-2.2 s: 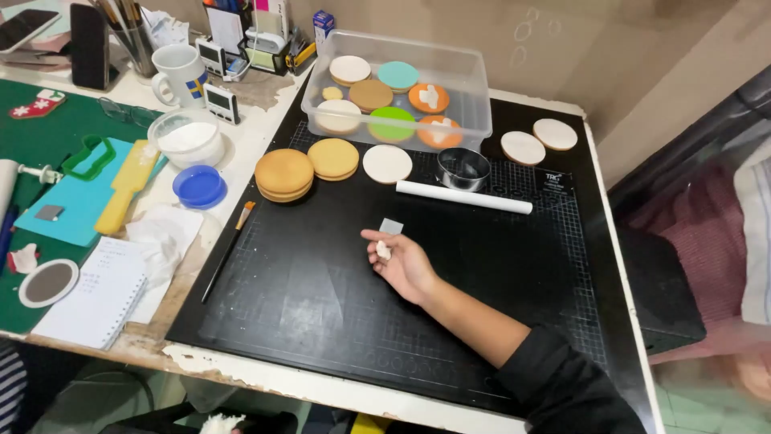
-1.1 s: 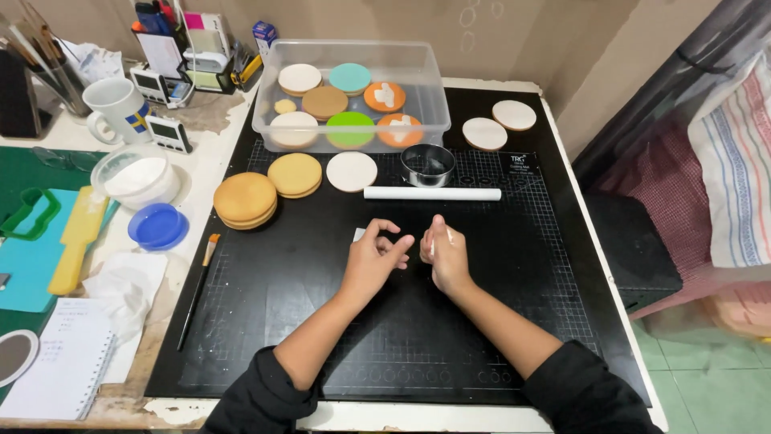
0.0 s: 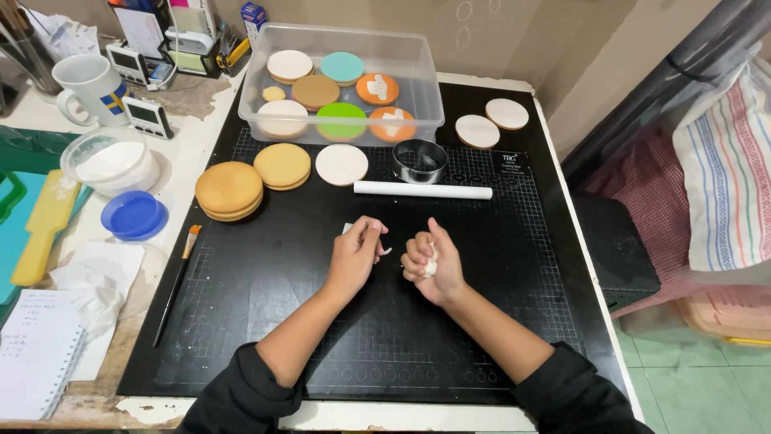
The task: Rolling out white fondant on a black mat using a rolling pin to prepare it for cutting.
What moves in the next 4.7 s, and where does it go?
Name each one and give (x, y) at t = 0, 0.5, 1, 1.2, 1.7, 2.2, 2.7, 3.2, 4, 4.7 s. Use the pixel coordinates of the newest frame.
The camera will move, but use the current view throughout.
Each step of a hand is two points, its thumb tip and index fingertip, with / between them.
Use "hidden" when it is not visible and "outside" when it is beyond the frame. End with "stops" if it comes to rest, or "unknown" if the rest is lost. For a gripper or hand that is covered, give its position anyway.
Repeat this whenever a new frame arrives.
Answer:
lump of white fondant: (430, 262) (395, 239) (403, 244) (409, 247) (380, 235) (407, 254) (379, 236) (414, 249) (430, 262) (413, 235)
left hand: (375, 225)/(386, 233) (412, 252)/(397, 224) (403, 244)/(407, 252) (407, 246)/(413, 262) (387, 228)/(398, 235) (402, 244)/(408, 267) (395, 233)/(397, 220) (409, 248)/(417, 268) (408, 268)/(391, 223) (342, 212)/(369, 210)
right hand: (431, 219)/(427, 253) (411, 245)/(402, 217) (405, 242)/(400, 233) (417, 227)/(406, 239) (398, 259)/(396, 227) (411, 238)/(395, 238) (394, 262)/(395, 220) (423, 226)/(398, 231) (448, 224)/(418, 253) (423, 227)/(408, 212)

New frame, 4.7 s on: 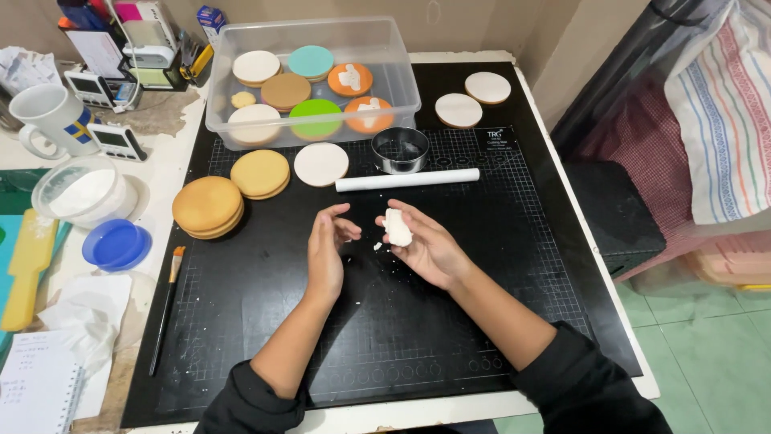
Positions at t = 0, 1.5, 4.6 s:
lump of white fondant: (396, 228) (382, 235) hidden
left hand: (319, 215)/(348, 208) (377, 237)/(377, 223) (370, 230)/(372, 222)
right hand: (406, 218)/(389, 205) (377, 240)/(378, 220) (390, 284)/(385, 247)

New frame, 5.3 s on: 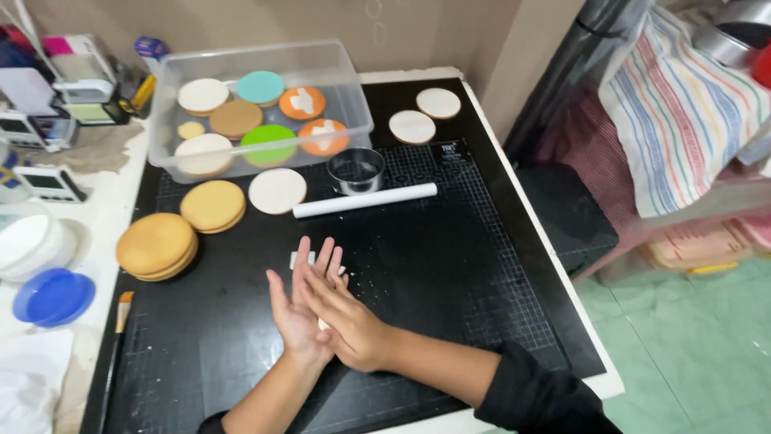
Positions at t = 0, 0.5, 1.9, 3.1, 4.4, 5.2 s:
lump of white fondant: (324, 322) (350, 314) hidden (350, 251) (358, 227) (369, 242)
left hand: (273, 274)/(309, 242) (332, 287)/(334, 251) (336, 304)/(324, 248) (210, 252)/(176, 239) (196, 251)/(177, 237) (196, 253)/(185, 239)
right hand: (323, 339)/(303, 284) (339, 322)/(310, 269) (381, 247)/(353, 211) (347, 259)/(340, 243) (359, 230)/(354, 220) (373, 249)/(368, 239)

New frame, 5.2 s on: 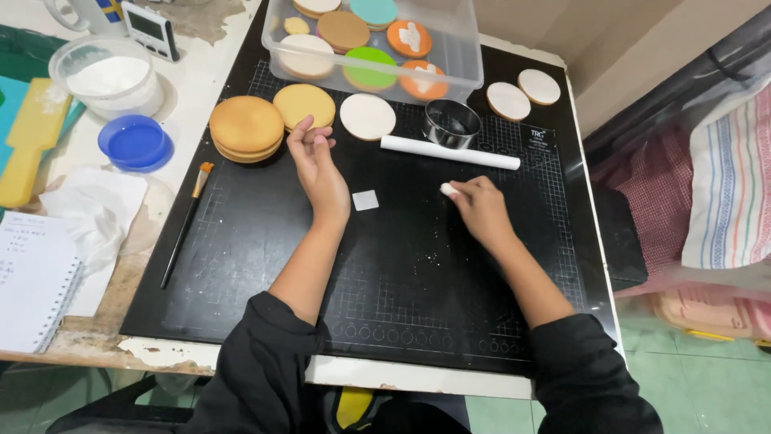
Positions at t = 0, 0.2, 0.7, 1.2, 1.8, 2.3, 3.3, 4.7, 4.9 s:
lump of white fondant: (448, 189) (417, 238) (427, 273) (438, 196) (406, 201) (405, 216) (403, 248) (436, 242) (438, 241)
left hand: (315, 137)/(310, 120) (316, 139)/(311, 121) (339, 143)/(338, 127) (413, 178)/(444, 191) (420, 183)/(426, 209) (433, 196)/(456, 192) (379, 182)/(429, 171) (426, 204)/(438, 179) (420, 202)/(442, 183)
right hand: (450, 197)/(448, 187) (425, 246)/(420, 235) (435, 293)/(427, 267) (460, 214)/(438, 183) (458, 202)/(456, 186) (451, 210)/(445, 216) (408, 261)/(392, 205) (471, 201)/(467, 156) (483, 194)/(480, 154)

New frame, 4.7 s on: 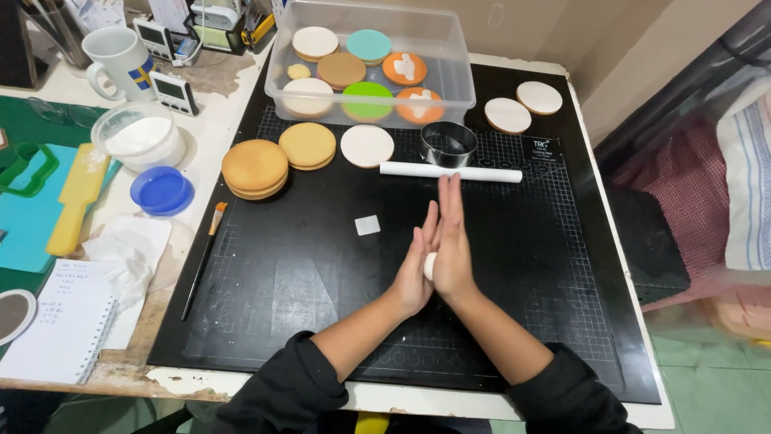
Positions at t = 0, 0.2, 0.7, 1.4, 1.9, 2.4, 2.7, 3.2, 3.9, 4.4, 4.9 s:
lump of white fondant: (430, 265) (434, 264) (445, 276) (405, 272) (438, 268) (412, 280) (418, 275) (401, 250) (438, 250) (430, 253) (445, 250)
left hand: (417, 228)/(431, 201) (412, 226)/(436, 205) (426, 234)/(440, 207) (357, 214)/(357, 188) (426, 238)/(414, 191) (395, 227)/(386, 185) (386, 222)/(378, 185) (375, 192)/(352, 165) (345, 184)/(334, 161) (346, 184)/(344, 161) (342, 183)/(342, 162)
right hand: (456, 223)/(453, 178) (472, 214)/(468, 174) (479, 243)/(476, 176) (414, 248)/(407, 204) (464, 220)/(444, 186) (449, 248)/(427, 204) (434, 243)/(419, 202) (414, 233)/(390, 223) (443, 258)/(435, 239) (438, 265)/(437, 256) (454, 257)/(448, 245)

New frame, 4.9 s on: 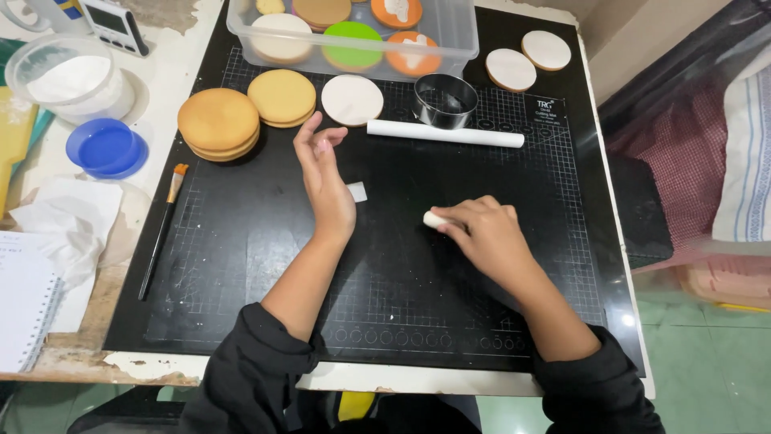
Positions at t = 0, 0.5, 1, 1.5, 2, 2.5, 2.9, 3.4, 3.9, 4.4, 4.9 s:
lump of white fondant: (434, 221) (443, 244) (467, 243) (397, 297) (429, 287) (434, 202) (410, 203) (413, 208) (430, 238) (423, 230) hidden
left hand: (318, 143)/(318, 117) (315, 140)/(317, 114) (315, 140)/(316, 114) (316, 141)/(316, 117) (306, 143)/(309, 116) (380, 155)/(408, 155) (403, 172)/(432, 187) (418, 178)/(428, 186) (446, 244)/(446, 226) (471, 274)/(471, 249) outside
right hand: (443, 229)/(438, 215) (450, 253)/(445, 238) (465, 255)/(465, 241) (406, 311)/(392, 296) (436, 297)/(431, 282) (433, 202)/(430, 186) (472, 173)/(419, 177) (468, 164)/(455, 178) (458, 174)/(451, 166) (362, 78)/(378, 123) (112, 94)/(90, 88)

